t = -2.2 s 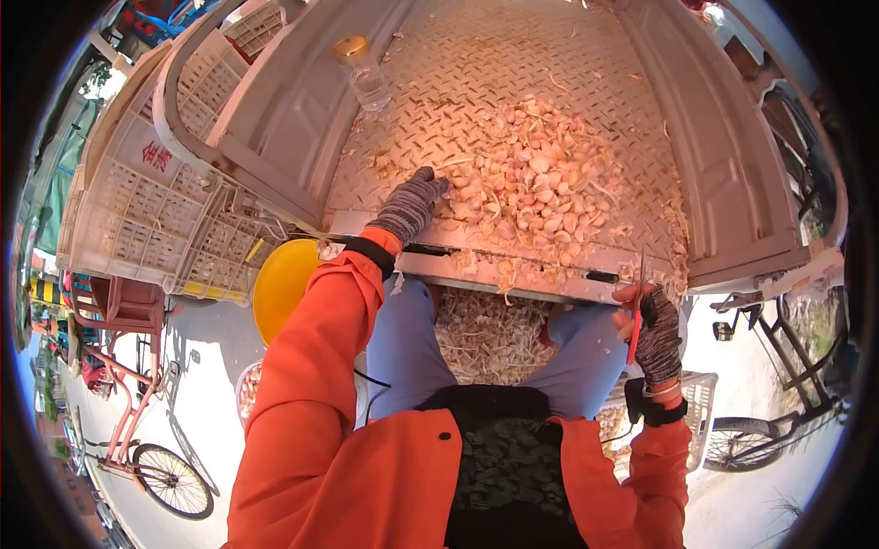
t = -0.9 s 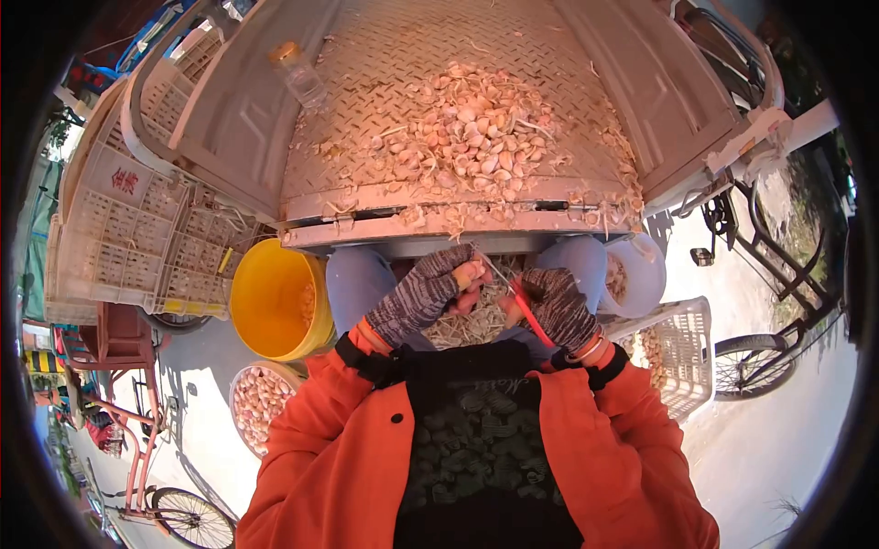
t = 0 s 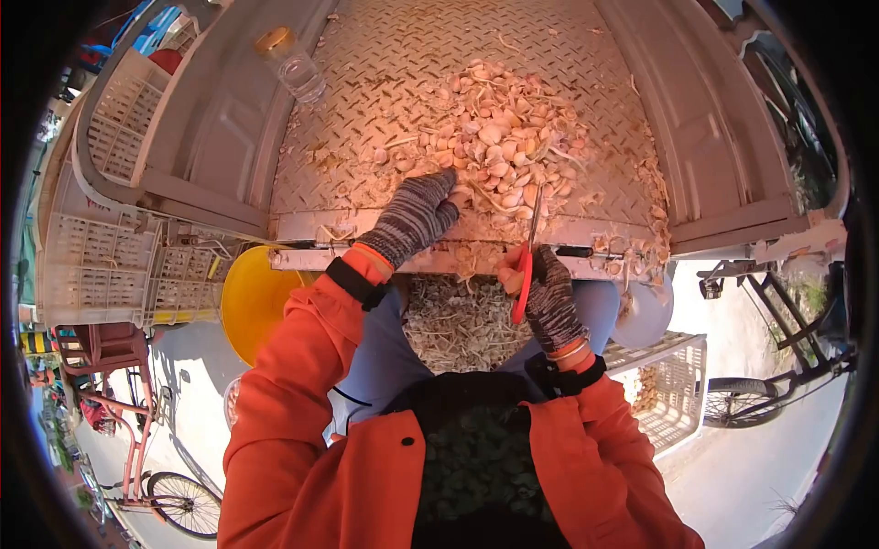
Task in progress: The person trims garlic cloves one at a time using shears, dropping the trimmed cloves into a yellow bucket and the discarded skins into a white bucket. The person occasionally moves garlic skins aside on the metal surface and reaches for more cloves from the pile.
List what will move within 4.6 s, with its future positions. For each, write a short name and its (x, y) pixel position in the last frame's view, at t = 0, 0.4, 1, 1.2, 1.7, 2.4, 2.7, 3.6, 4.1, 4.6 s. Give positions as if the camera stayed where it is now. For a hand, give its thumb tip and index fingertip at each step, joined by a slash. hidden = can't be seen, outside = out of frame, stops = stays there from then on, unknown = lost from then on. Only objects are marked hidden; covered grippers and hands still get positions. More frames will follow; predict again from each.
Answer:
red-handled shears: (529, 250) (520, 275) (583, 310) (551, 343) (521, 308) (491, 280) (504, 274) (511, 327) (494, 338) (498, 298)
pale pink garlic clove: (455, 184) (489, 274) (469, 341) (463, 310) (250, 295) hidden hidden hidden hidden hidden
pale pink garlic clove: hidden hidden hidden hidden hidden (382, 154) (387, 167) (452, 311) (449, 302) hidden
left hand: (457, 207)/(451, 184) (479, 278)/(495, 281) (468, 343)/(481, 343) (446, 314)/(469, 304) (254, 293)/(260, 289) (372, 160)/(380, 147) (392, 180)/(387, 172) (442, 320)/(452, 302) (438, 309)/(448, 295) (399, 195)/(401, 183)
right hand: (522, 259)/(511, 262) (491, 302)/(512, 271) (569, 320)/(560, 318) (533, 368)/(547, 346) (505, 332)/(521, 308) (475, 304)/(492, 270) (482, 294)/(500, 263) (499, 346)/(515, 317) (484, 344)/(499, 338) (493, 300)/(490, 312)

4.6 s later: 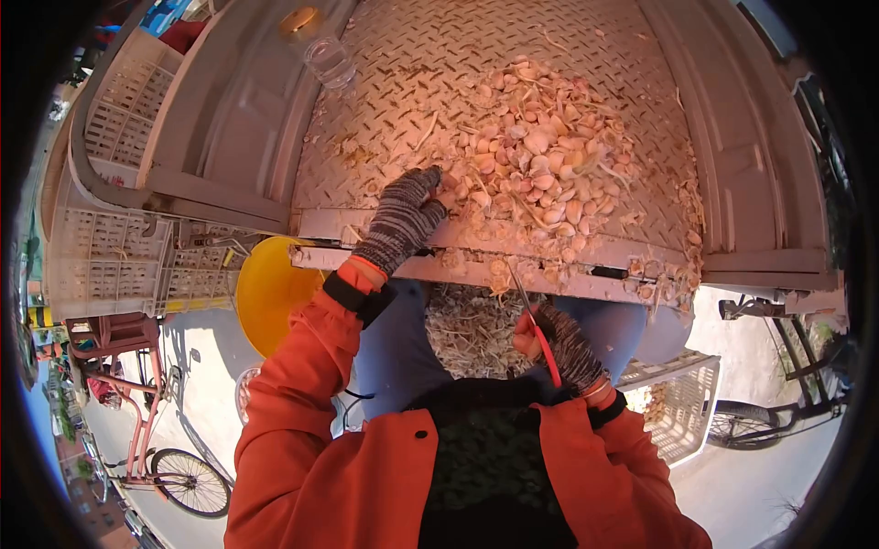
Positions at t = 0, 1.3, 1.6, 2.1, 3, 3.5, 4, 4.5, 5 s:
red-handled shears: (533, 321) (536, 340) (520, 339) (509, 346) (536, 352) (539, 294) (541, 337) (609, 396) (631, 416)
pale pink garlic clove: (445, 184) (472, 321) (476, 314) (473, 305) hidden hidden hidden hidden hidden
pale pink garlic clove: hidden hidden hidden hidden hidden (482, 212) (482, 322) (613, 373) (682, 345)
left hand: (436, 201)/(438, 187) (460, 308)/(490, 320) (462, 302)/(478, 316) (461, 297)/(475, 313) (481, 241)/(480, 212) (487, 233)/(478, 219) (478, 326)/(487, 314) (614, 369)/(613, 364) (673, 353)/(673, 343)
right hand: (528, 323)/(523, 334) (524, 359)/(548, 330) (524, 354)/(540, 328) (511, 363)/(526, 340) (528, 361)/(540, 346) (536, 309)/(549, 299) (535, 350)/(541, 328) (603, 410)/(619, 395) (618, 419)/(620, 414)

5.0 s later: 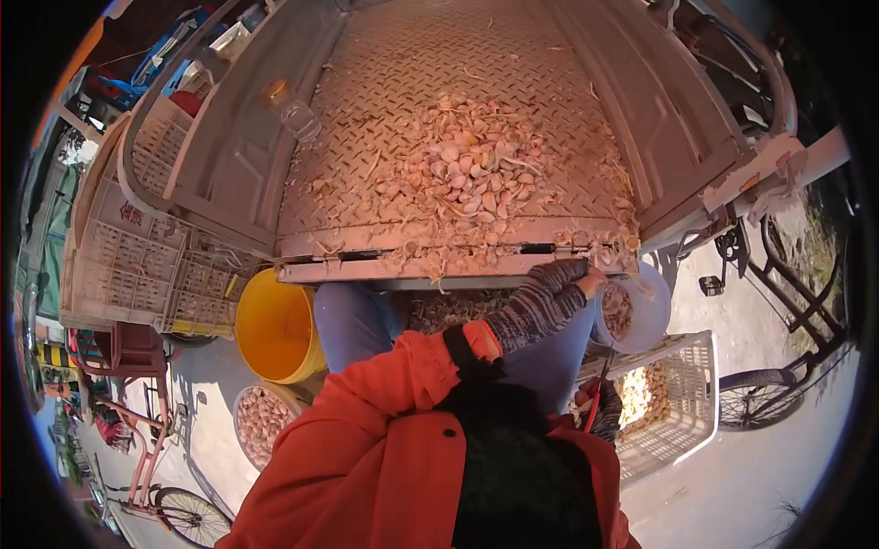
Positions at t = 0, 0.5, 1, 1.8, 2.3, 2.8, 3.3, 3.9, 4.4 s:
red-handled shears: (599, 388) (466, 266) (467, 267) (454, 258) (468, 316) (514, 316) (509, 270) (498, 268) (493, 271)
pale pink garlic clove: hidden hidden hidden (389, 228) (427, 281) hidden hidden hidden hidden
left hand: (585, 283)/(590, 279) (267, 298)/(263, 286) (387, 194)/(391, 181) (383, 223)/(402, 227) (420, 273)/(439, 277) (441, 214)/(446, 208) (438, 212)/(439, 199) (417, 228)/(417, 210) (381, 235)/(382, 222)
right hand: (584, 393)/(587, 388) (449, 284)/(460, 266) (452, 281)/(465, 267) (448, 277)/(459, 246) (469, 323)/(475, 311) (492, 330)/(493, 332) (500, 284)/(502, 278) (495, 272)/(493, 273) (480, 281)/(487, 274)

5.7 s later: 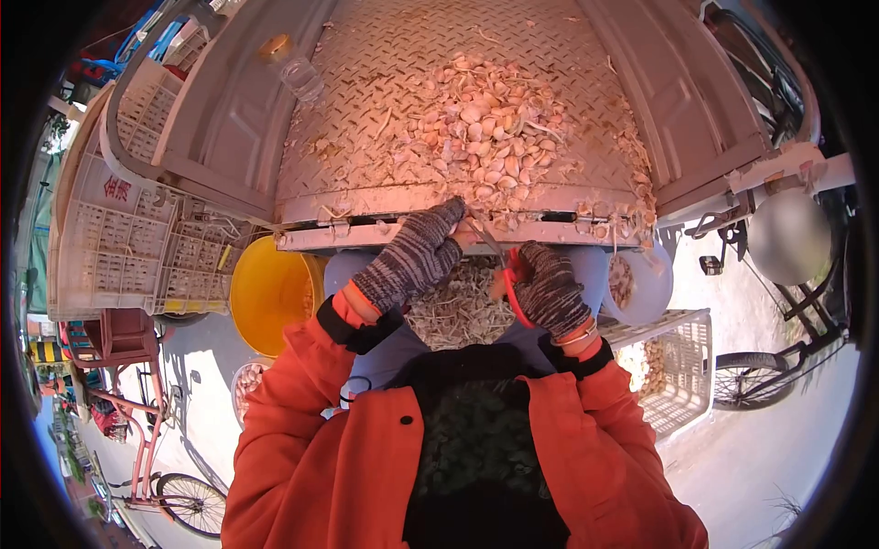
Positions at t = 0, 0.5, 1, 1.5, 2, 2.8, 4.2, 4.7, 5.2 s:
red-handled shears: (505, 262) (520, 302) (445, 131) (410, 161) (432, 199) (470, 282) (542, 262) (545, 285) (568, 228)
pale pink garlic clove: hidden (398, 189) (364, 191) (333, 193) (399, 214) (418, 256) (488, 209) (512, 257) (461, 196)
left hand: (468, 238)/(467, 214) (412, 180)/(420, 178) (412, 171)/(426, 146) (337, 196)/(349, 188) (388, 218)/(409, 213) (407, 258)/(417, 247) (484, 211)/(487, 204) (503, 257)/(509, 251) (472, 202)/(475, 198)
right hand: (507, 273)/(515, 260) (507, 312)/(512, 308) (450, 145)/(460, 131) (412, 167)/(421, 151) (417, 216)/(418, 196) (464, 297)/(475, 278) (539, 278)/(550, 257) (545, 298)/(557, 280) (557, 240)/(563, 223)

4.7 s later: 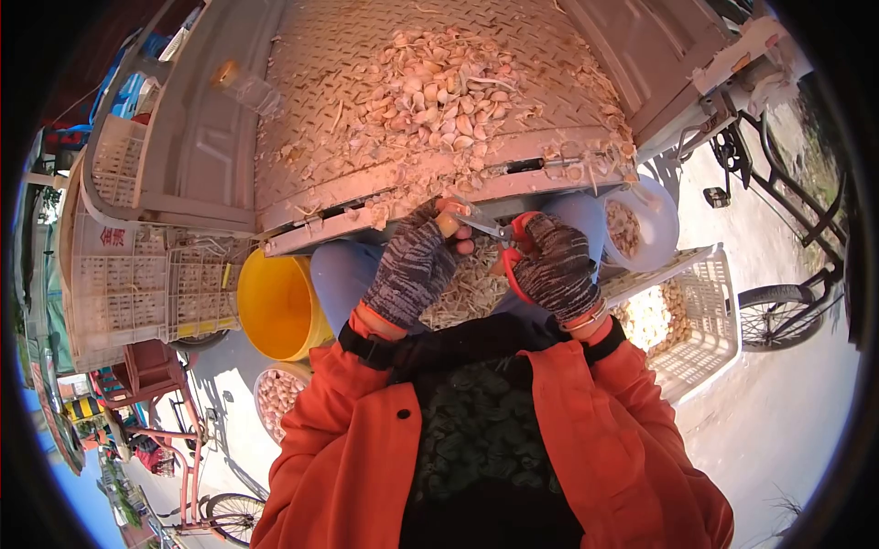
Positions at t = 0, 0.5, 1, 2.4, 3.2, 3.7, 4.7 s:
red-handled shears: (507, 237) (528, 173) (491, 138) (481, 104) (454, 178) (457, 255) (452, 107)
pale pink garlic clove: (457, 213) (409, 166) hidden hidden hidden hidden hidden
pale pink garlic clove: hidden hidden hidden hidden (417, 192) (424, 271) hidden
left hand: (446, 215)/(453, 207) (421, 169)/(424, 164) (428, 195)/(430, 182) (437, 152)/(441, 131) (413, 195)/(430, 190) (426, 293)/(435, 273) (328, 214)/(325, 197)
right hand: (511, 251)/(519, 229) (518, 188)/(522, 169) (482, 161)/(487, 140) (488, 119)/(492, 102) (446, 203)/(445, 169) (466, 250)/(441, 218) (460, 119)/(464, 102)

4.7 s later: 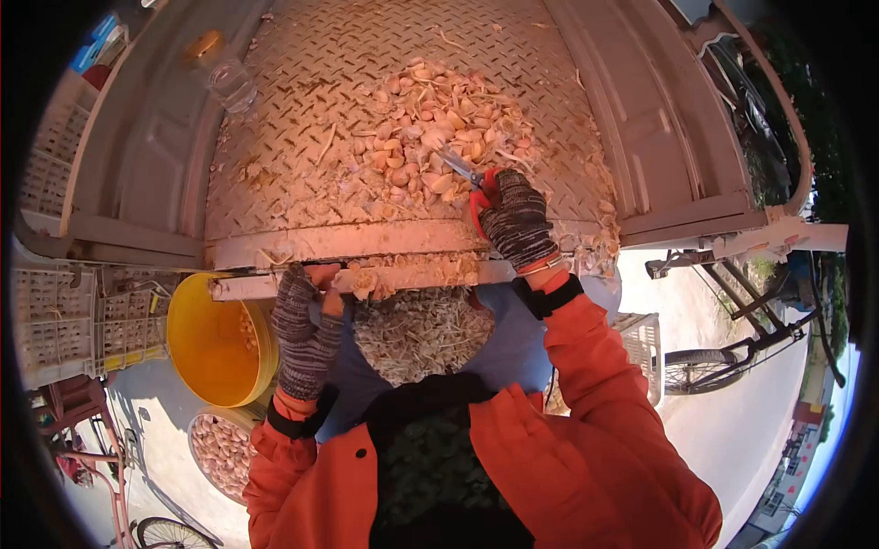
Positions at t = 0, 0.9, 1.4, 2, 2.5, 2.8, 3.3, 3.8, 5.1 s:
red-handled shears: (477, 181) (543, 227) (524, 251) (468, 185) (527, 215) (465, 281) (502, 276) (470, 178) (519, 322)
pale pink garlic clove: hidden (451, 204) (436, 236) hidden hidden hidden hidden hidden hidden
pale pink garlic clove: hidden hidden hidden hidden hidden (445, 277) (446, 342) hidden hidden
left hand: (331, 294)/(330, 273) (453, 204)/(450, 188) (424, 229)/(449, 207) (442, 218)/(435, 188) (450, 219)/(446, 182) (444, 248)/(456, 247) (431, 352)/(438, 335) (219, 342)/(204, 327) (472, 326)/(482, 309)
right hand: (482, 198)/(491, 180) (529, 244)/(525, 226) (506, 267)/(513, 249) (471, 201)/(485, 182) (513, 230)/(514, 218) (476, 290)/(483, 264) (481, 301)/(487, 274) (474, 194)/(478, 174) (521, 334)/(539, 312)

